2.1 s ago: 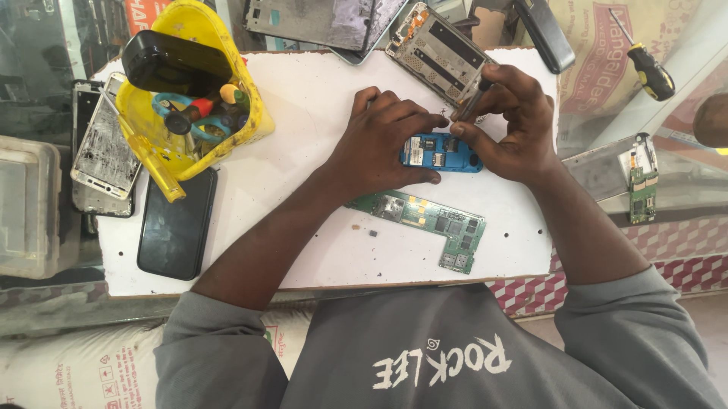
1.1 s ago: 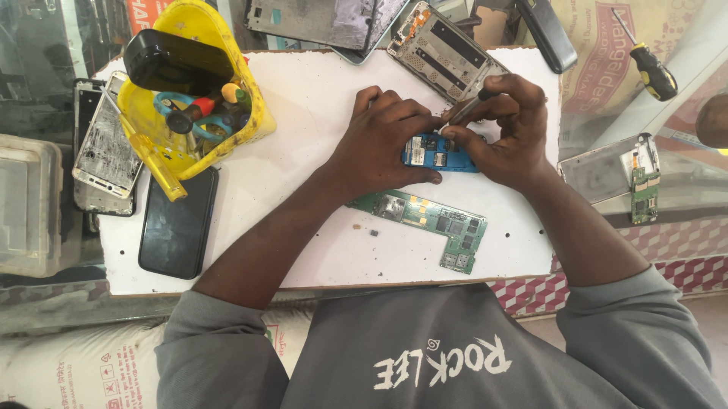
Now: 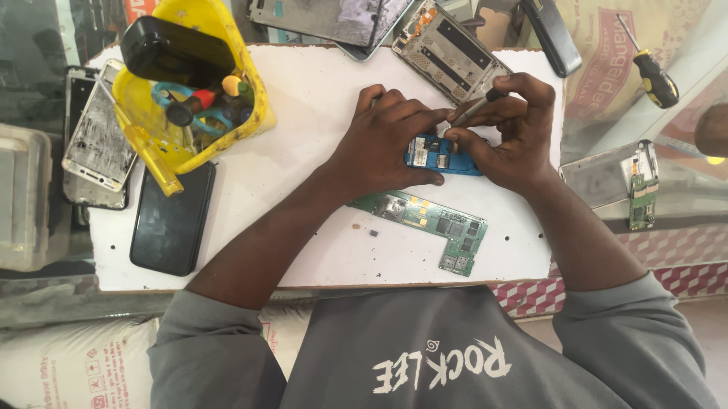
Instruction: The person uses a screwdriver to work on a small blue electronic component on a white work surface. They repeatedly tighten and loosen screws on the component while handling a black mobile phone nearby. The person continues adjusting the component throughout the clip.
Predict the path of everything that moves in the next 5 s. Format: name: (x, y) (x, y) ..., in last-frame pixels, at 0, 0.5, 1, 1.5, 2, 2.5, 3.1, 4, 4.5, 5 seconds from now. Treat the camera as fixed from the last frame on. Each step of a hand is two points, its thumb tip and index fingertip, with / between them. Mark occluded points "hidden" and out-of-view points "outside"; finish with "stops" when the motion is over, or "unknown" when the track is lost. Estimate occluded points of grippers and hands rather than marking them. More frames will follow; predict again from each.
small blue phone body: (444, 156) (445, 152) (444, 155) (445, 156) (443, 157) (442, 154) (440, 151) (446, 139) stops
slim silver precision screwdriver: (472, 109) (477, 106) (476, 104) (477, 102) (470, 108) (471, 110) (464, 115) (488, 87) stops
left hand: (439, 189)/(450, 115) (439, 186)/(451, 111) (439, 188)/(452, 109) (437, 190)/(454, 113) (436, 188)/(447, 116) (435, 186)/(448, 112) (431, 181)/(438, 111) (296, 200)/(258, 189) (296, 196)/(249, 181) (291, 196)/(236, 177)
right hand: (454, 131)/(500, 84) (457, 127)/(504, 85) (461, 123)/(510, 79) (458, 128)/(498, 68) (450, 138)/(492, 69) (450, 133)/(495, 78) (448, 126)/(480, 80) (465, 100)/(507, 52) (468, 104)/(508, 56) (468, 106)/(508, 58)

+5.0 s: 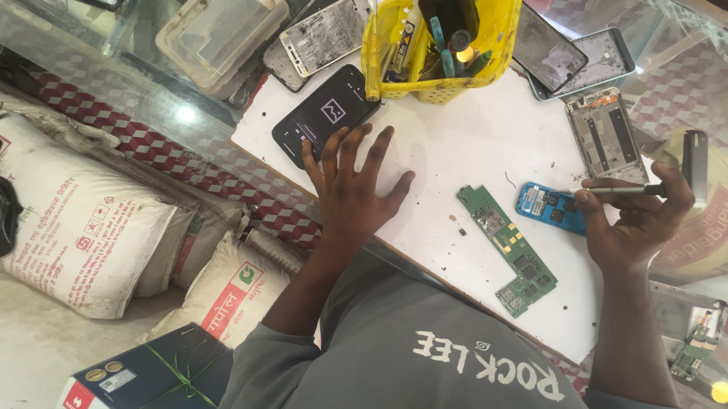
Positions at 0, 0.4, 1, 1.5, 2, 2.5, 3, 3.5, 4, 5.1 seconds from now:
small blue phone body: (554, 209) (554, 209) (566, 212) (564, 210) (560, 214) (556, 213) (564, 209) (568, 206) stops
slim silver precision screwdriver: (614, 191) (618, 192) (631, 202) (614, 208) (605, 203) (608, 198) (621, 191) (616, 192) stops
left hand: (408, 174)/(387, 132) (410, 179)/(396, 151) (534, 234)/(590, 171) (539, 231)/(557, 193) (538, 235)/(560, 194) (534, 237)/(558, 195) (537, 233)/(562, 191) (540, 231)/(565, 190) (540, 230)/(562, 188) (541, 231)/(569, 188)
right hand: (586, 194)/(652, 174) (589, 193)/(656, 174) (614, 193)/(665, 188) (580, 205)/(643, 206) (575, 208)/(655, 183) (577, 201)/(655, 179) (584, 196)/(660, 178) (582, 197)/(656, 181) (586, 197)/(654, 170) (579, 196)/(651, 184)

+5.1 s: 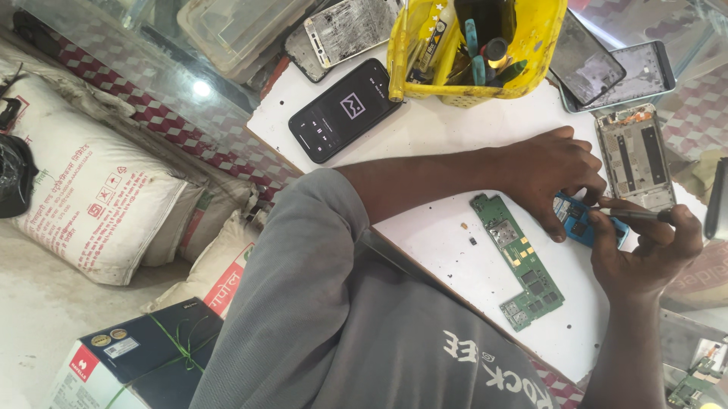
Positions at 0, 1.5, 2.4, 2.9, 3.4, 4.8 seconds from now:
slim silver precision screwdriver: (631, 214) (624, 216) (619, 212) (611, 210) (610, 205) (619, 199)
left hand: (554, 246)/(588, 204) (550, 246)/(575, 207) (550, 240)/(574, 202) (548, 238)/(575, 200) (549, 238)/(573, 198) (556, 239)/(580, 199)
right hand: (597, 213)/(676, 211) (591, 217)/(670, 210) (591, 214)/(665, 201) (583, 214)/(653, 195) (585, 209)/(652, 195) (589, 203)/(664, 184)

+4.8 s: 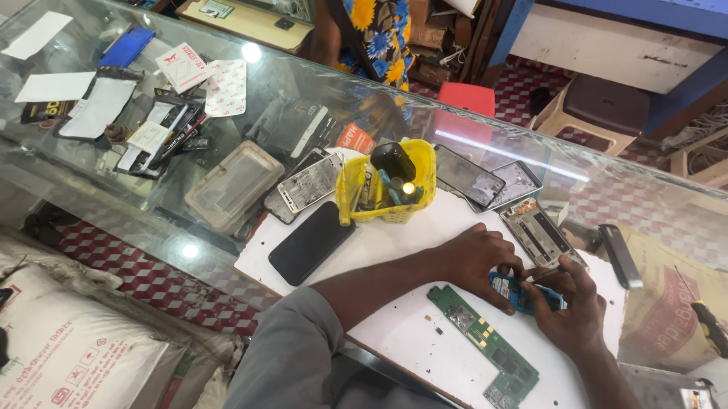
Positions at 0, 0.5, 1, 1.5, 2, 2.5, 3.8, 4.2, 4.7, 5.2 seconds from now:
small blue phone body: (523, 294) (521, 296) (520, 292) (518, 302) (517, 303) (507, 302) (499, 294) stops
slim silver precision screwdriver: (545, 274) (542, 278) (543, 285) (546, 288) (542, 286) (530, 286) (524, 279) stops
left hand: (510, 319)/(517, 281) (509, 323)/(517, 284) (508, 317)/(517, 281) (505, 325)/(510, 286) (501, 324)/(507, 287) (489, 322)/(498, 286) (488, 316)/(495, 281) stops
right hand: (528, 283)/(565, 254) (528, 286)/(563, 259) (525, 288)/(562, 262) (531, 291)/(567, 268) (530, 294)/(565, 272) (521, 300)/(544, 269) (512, 293)/(539, 265) (513, 293)/(537, 269) (514, 296)/(542, 270) (514, 295)/(539, 265)

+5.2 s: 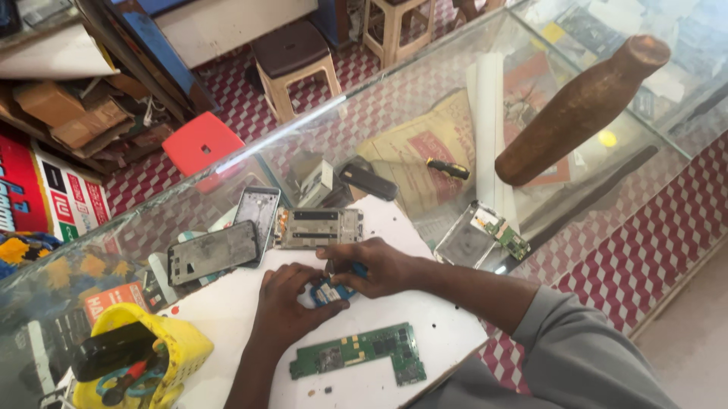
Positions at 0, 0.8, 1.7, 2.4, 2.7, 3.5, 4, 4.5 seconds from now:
slim silver precision screwdriver: (329, 267) (328, 265) (330, 266) (332, 263) (332, 260) (334, 253) stops
right hand: (338, 281)/(322, 251) (339, 279)/(322, 249) (339, 279)/(322, 249) (340, 277)/(324, 247) (341, 276)/(324, 244) (343, 266)/(329, 231) stops

